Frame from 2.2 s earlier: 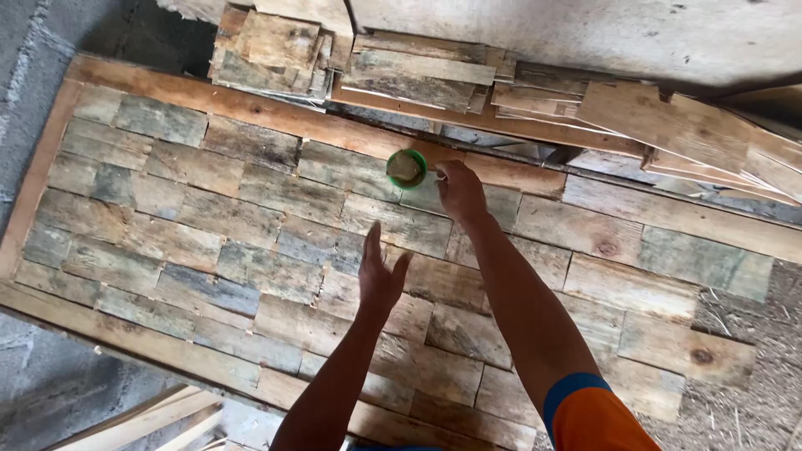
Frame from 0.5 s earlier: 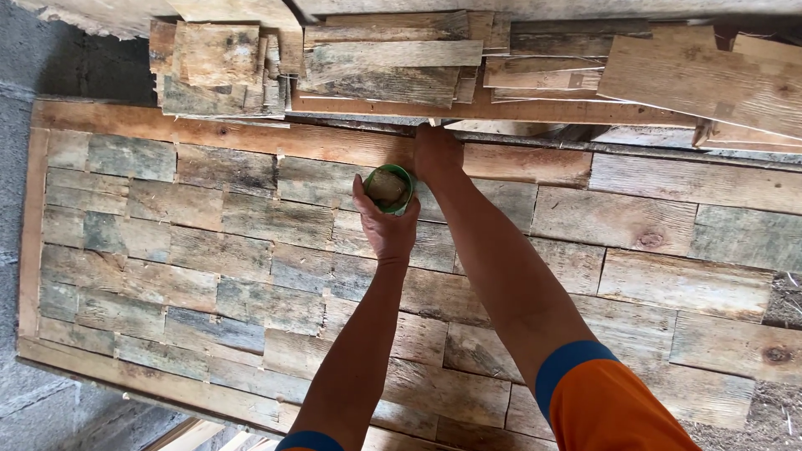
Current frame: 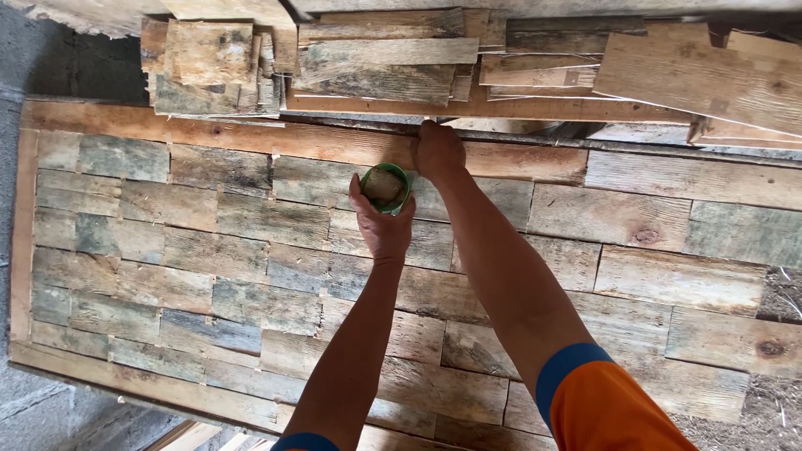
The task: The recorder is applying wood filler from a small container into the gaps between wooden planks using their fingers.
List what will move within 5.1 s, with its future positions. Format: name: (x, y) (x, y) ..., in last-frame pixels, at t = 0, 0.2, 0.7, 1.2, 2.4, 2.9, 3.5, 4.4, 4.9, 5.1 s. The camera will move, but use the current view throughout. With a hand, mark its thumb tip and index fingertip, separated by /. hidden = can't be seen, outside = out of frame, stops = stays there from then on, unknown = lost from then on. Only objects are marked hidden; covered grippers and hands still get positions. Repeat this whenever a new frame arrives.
green cup with sponge: (385, 188) (384, 186) (384, 173) (385, 171) (389, 141) stops
small brown tape strip: hidden hidden hidden hidden hidden hidden (574, 326) (618, 402) (535, 384) (526, 375)
left hand: (413, 195)/(355, 174) (414, 195)/(362, 171) (412, 182)/(365, 160) (414, 181)/(368, 159) (423, 270)/(369, 249) (425, 396)/(397, 374) (422, 404)/(392, 384) (539, 396)/(529, 377) (535, 361)/(534, 351) (516, 349)/(513, 332)
right hand: (409, 142)/(425, 142) (412, 140)/(425, 138) (414, 138)/(426, 136) (434, 154)/(423, 141) (619, 379)/(624, 364) (585, 335)/(587, 323) (586, 328)/(585, 321) (611, 391)/(615, 386) (541, 421)/(539, 422) (531, 402)/(532, 399)

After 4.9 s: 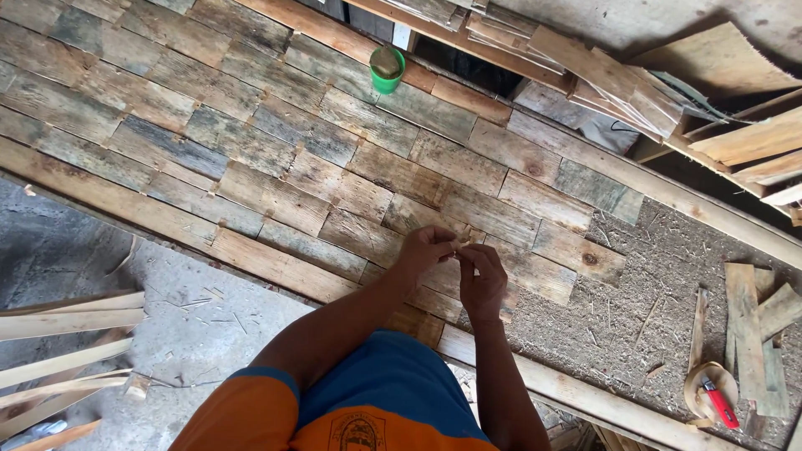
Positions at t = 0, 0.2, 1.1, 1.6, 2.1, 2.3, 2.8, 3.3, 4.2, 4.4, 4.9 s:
small brown tape strip: (457, 246) (453, 237) (399, 145) (390, 90) (390, 88) (392, 87) (397, 87) (388, 83) (386, 88) stops
left hand: (455, 243)/(455, 239) (446, 229)/(446, 220) (397, 140)/(393, 140) (384, 88)/(383, 88) (386, 83)/(368, 79) (393, 85)/(374, 83) (392, 86)/(372, 84) (384, 85)/(377, 76) (378, 86)/(369, 76) (378, 84)/(369, 75) (376, 92)/(363, 83)
right hand: (463, 253)/(463, 251) (459, 241)/(460, 237) (407, 147)/(408, 146) (397, 89)/(400, 86) (397, 86)/(411, 81) (396, 85)/(411, 80) (400, 84)/(413, 73) (395, 77)/(402, 60) (397, 83)/(410, 80) (388, 85)/(407, 80) (405, 80)/(412, 77)

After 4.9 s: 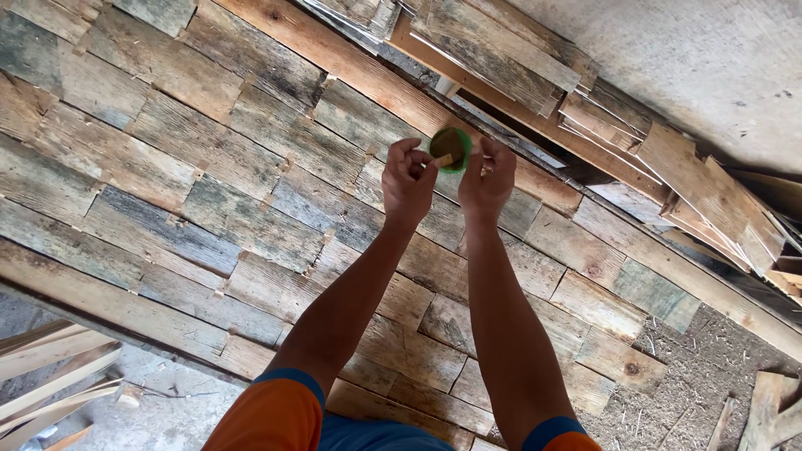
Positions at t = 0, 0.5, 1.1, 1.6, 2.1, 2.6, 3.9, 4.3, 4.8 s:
small brown tape strip: (444, 160) (455, 200) (509, 153) (501, 146) (503, 150) hidden hidden hidden hidden
left hand: (433, 160)/(418, 141) (453, 205)/(445, 189) (490, 206)/(489, 186) (498, 186)/(500, 151) (498, 182)/(500, 139) (497, 175)/(502, 136) (496, 177)/(488, 125) (497, 178)/(491, 123) (475, 248)/(476, 208)
right hand: (476, 147)/(485, 140) (467, 210)/(466, 209) (511, 154)/(513, 160) (508, 135)/(513, 142) (511, 136)/(519, 143) (504, 138)/(520, 143) (495, 132)/(512, 144) (504, 137)/(517, 140) (530, 220)/(535, 220)

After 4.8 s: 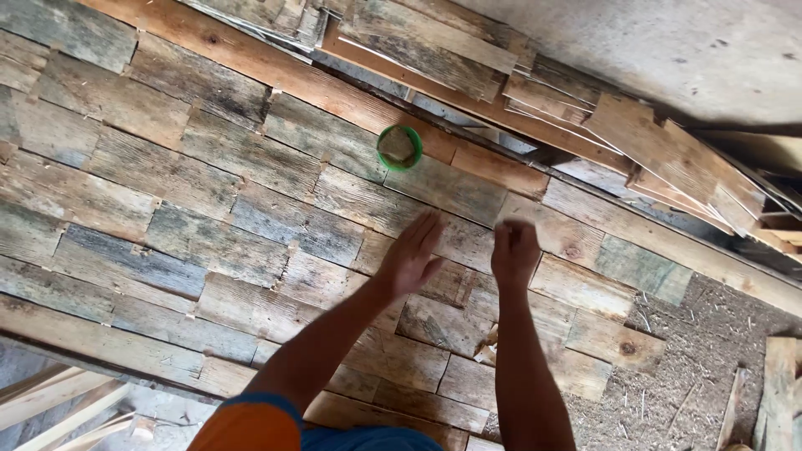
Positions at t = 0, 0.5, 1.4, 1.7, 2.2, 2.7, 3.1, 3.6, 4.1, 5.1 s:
small brown tape strip: hidden hidden hidden (537, 347) (500, 360) (439, 349) (418, 294) (392, 206) (391, 163) (398, 156)
left hand: (446, 259)/(440, 219) (389, 370)/(385, 348) (419, 390)/(421, 375) (446, 384)/(450, 361) (475, 348)/(476, 360) (431, 320)/(431, 319) (415, 283)/(414, 281) (388, 196)/(387, 196) (384, 160)/(379, 162) (387, 146)/(357, 146)
right hand: (502, 225)/(507, 224) (531, 355)/(533, 351) (527, 342)/(531, 340) (539, 349)/(544, 344) (511, 360)/(512, 356) (452, 373)/(447, 368) (423, 290)/(423, 285) (396, 202)/(400, 192) (394, 160)/(397, 159) (408, 160)/(422, 148)

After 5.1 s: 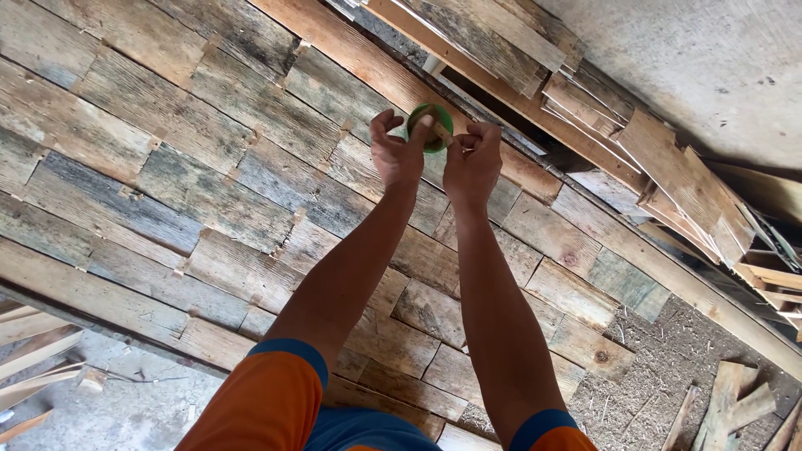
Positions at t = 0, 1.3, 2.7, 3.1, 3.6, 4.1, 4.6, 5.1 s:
small brown tape strip: (442, 134) (427, 136) (478, 160) (478, 155) (478, 150) (476, 148) hidden hidden
left hand: (430, 119)/(393, 113) (418, 134)/(408, 121) (467, 196)/(476, 168) (475, 200)/(475, 163) stops
right hand: (453, 140)/(470, 130) (449, 130)/(457, 126) (480, 147)/(482, 144) (477, 145)/(490, 143) (478, 139)/(494, 141) (476, 141)/(491, 144) (486, 133)/(496, 136) (477, 141)/(495, 139)

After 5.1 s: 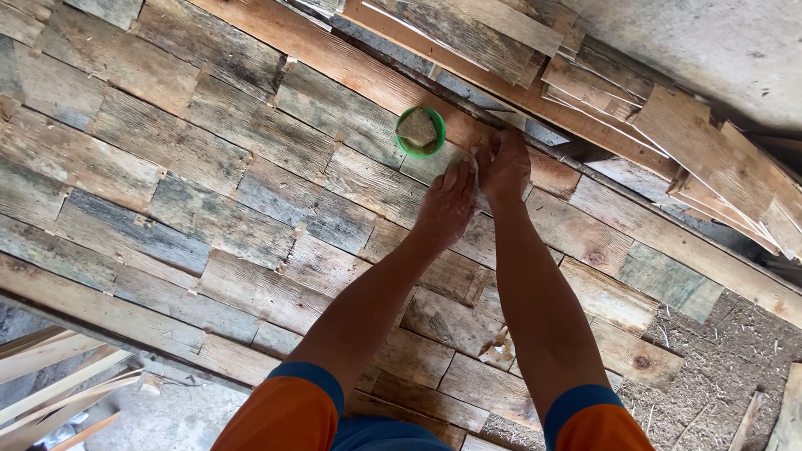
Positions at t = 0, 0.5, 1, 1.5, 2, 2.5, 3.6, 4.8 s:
small brown tape strip: hidden hidden hidden hidden hidden hidden (446, 330) (417, 116)
left hand: (477, 210)/(470, 166) (478, 208)/(466, 169) (421, 314)/(417, 291) (367, 353)/(367, 346) (406, 381)/(401, 375) (405, 386)/(401, 376) (447, 319)/(447, 317) (402, 118)/(401, 102)
right hand: (474, 147)/(493, 143) (472, 149)/(491, 140) (477, 170)/(496, 148) (563, 321)/(563, 318) (515, 337)/(523, 330) (499, 333)/(511, 324) (452, 335)/(461, 331) (430, 113)/(437, 105)

